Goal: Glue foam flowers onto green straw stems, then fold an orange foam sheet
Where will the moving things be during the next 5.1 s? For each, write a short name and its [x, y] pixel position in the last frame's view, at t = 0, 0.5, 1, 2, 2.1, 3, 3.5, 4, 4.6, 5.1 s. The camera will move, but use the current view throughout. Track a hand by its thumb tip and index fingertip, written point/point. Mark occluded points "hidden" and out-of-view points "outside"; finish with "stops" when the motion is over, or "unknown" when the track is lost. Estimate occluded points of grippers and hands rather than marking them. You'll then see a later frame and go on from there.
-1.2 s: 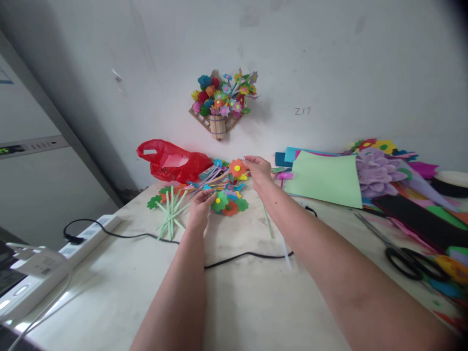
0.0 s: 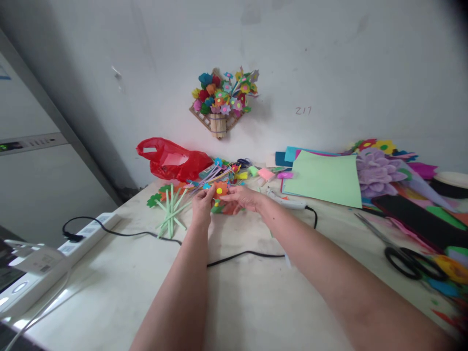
orange foam flower with yellow center: [220, 191] [215, 193] [220, 202] stops
bunch of green straws: [171, 212] [171, 212] [171, 212] [169, 206] [168, 205] [173, 203] [189, 184] [202, 190] [205, 189] [200, 199]
left hand: [216, 185]/[213, 197] [211, 187]/[210, 199] [214, 192]/[211, 195] [178, 210]/[166, 209] [178, 206]/[163, 211] [172, 213]/[170, 208] [189, 199]/[184, 186] [200, 202]/[196, 189] [209, 194]/[198, 182] [276, 195]/[275, 198]
right hand: [219, 197]/[221, 199] [255, 158]/[252, 165] [245, 171]/[242, 170] [256, 199]/[257, 201] [258, 198]/[258, 200] [266, 192]/[272, 200] unknown

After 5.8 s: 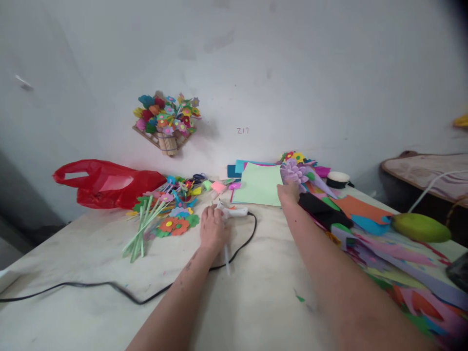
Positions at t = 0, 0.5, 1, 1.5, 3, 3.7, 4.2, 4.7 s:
light green sheet: [260, 184] [258, 185] [257, 184] [249, 168] [229, 186] [242, 166] [247, 167] [240, 172]
small yellow-green paper piece: hidden hidden hidden [260, 184] hidden hidden [252, 181] [232, 190]
left hand: [226, 224]/[224, 214] [224, 222]/[220, 220] [222, 224]/[223, 222] [228, 218]/[226, 216] [209, 194]/[207, 193] [227, 184]/[225, 178] [224, 179]/[224, 174] [221, 189]/[217, 182]
right hand: [279, 185]/[282, 178] [276, 192]/[280, 187] [271, 181]/[271, 184] [268, 151]/[267, 160] [255, 177]/[256, 174] [259, 184]/[254, 180] [253, 187]/[249, 182] [240, 194]/[238, 193]

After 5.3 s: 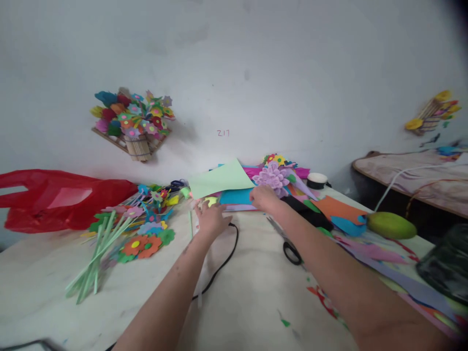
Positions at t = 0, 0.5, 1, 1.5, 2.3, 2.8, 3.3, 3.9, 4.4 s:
left hand: [230, 215]/[227, 209] [234, 227]/[229, 218] [236, 225]/[228, 213] [233, 217]/[227, 207] [231, 214]/[228, 210] [234, 211]/[230, 213] [234, 209]/[231, 212] [233, 208]/[229, 211] [235, 212]/[231, 215]

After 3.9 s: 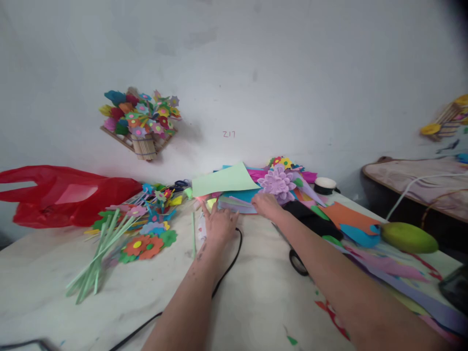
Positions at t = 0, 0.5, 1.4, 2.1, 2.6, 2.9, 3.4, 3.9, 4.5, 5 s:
stack of colored sheets with blue top: [239, 200] [239, 200] [242, 200] [243, 198] [242, 199] [240, 200] [239, 200] [239, 200] [248, 192] [248, 190]
left hand: [237, 212]/[233, 214] [240, 216]/[235, 218] [244, 217]/[239, 214] [246, 218]/[242, 215] [246, 218]/[241, 216] [246, 218]/[240, 217] [246, 218]/[240, 217] [246, 218]/[241, 216] [246, 209]/[243, 212] [239, 205]/[239, 204]
right hand: [255, 203]/[253, 206] [256, 199]/[255, 198] [255, 206]/[255, 206] [259, 199]/[258, 201] [262, 199]/[257, 201] [258, 200]/[251, 198] [253, 203]/[254, 206] [250, 205]/[254, 205] [256, 199]/[254, 202] [258, 198]/[251, 195]

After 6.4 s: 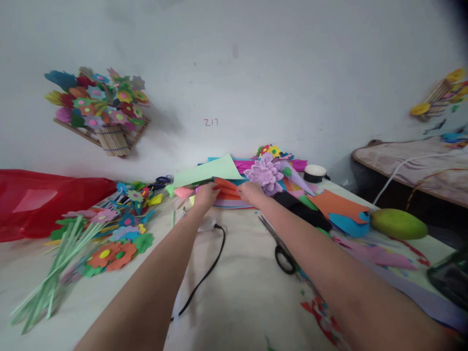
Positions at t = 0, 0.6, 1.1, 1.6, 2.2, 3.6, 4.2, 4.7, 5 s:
stack of colored sheets with blue top: [235, 183] [235, 183] [236, 184] [235, 187] [234, 191] [236, 192] [235, 192] [236, 193] [237, 190]
orange foam sheet: [227, 186] [227, 187] [233, 191] [233, 193] hidden hidden [222, 194] [219, 191] [224, 196]
left hand: [218, 189]/[219, 187] [225, 192]/[221, 193] [226, 194]/[225, 198] [221, 196]/[222, 198] [223, 199]/[223, 201] [216, 200]/[218, 204] [214, 196]/[216, 198] [220, 197]/[220, 200] [216, 192]/[214, 196]
right hand: [241, 193]/[239, 197] [239, 193]/[238, 196] [244, 197]/[242, 198] [245, 198]/[245, 199] [247, 197]/[246, 198] [252, 202]/[251, 203] [254, 202]/[253, 204] [249, 202]/[248, 204] [248, 207]/[251, 202]

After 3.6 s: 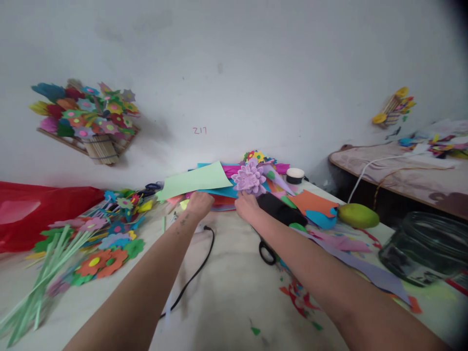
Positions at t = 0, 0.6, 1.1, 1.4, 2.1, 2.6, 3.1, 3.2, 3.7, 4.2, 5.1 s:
stack of colored sheets with blue top: [224, 195] [222, 196] [223, 196] [225, 193] [220, 207] stops
orange foam sheet: hidden [211, 198] [208, 195] [213, 199] [204, 189] [192, 187] [191, 214] [193, 226] [200, 232] [200, 241] [162, 254]
left hand: [205, 203]/[207, 208] [204, 200]/[206, 202] [209, 200]/[209, 204] [205, 196]/[203, 200] [193, 173]/[189, 172] [154, 160]/[154, 160] [96, 211]/[128, 201] [107, 224]/[128, 221] [152, 258]/[151, 257] [142, 272]/[186, 261] [130, 269]/[135, 248]
right hand: [239, 204]/[239, 205] [241, 204]/[239, 206] [236, 204]/[235, 206] [235, 208]/[238, 204] [232, 191]/[237, 192] [227, 170]/[231, 175] [235, 203]/[226, 192] [237, 211]/[226, 199] [233, 243]/[216, 229] [228, 244]/[211, 239] [235, 256]/[230, 239]

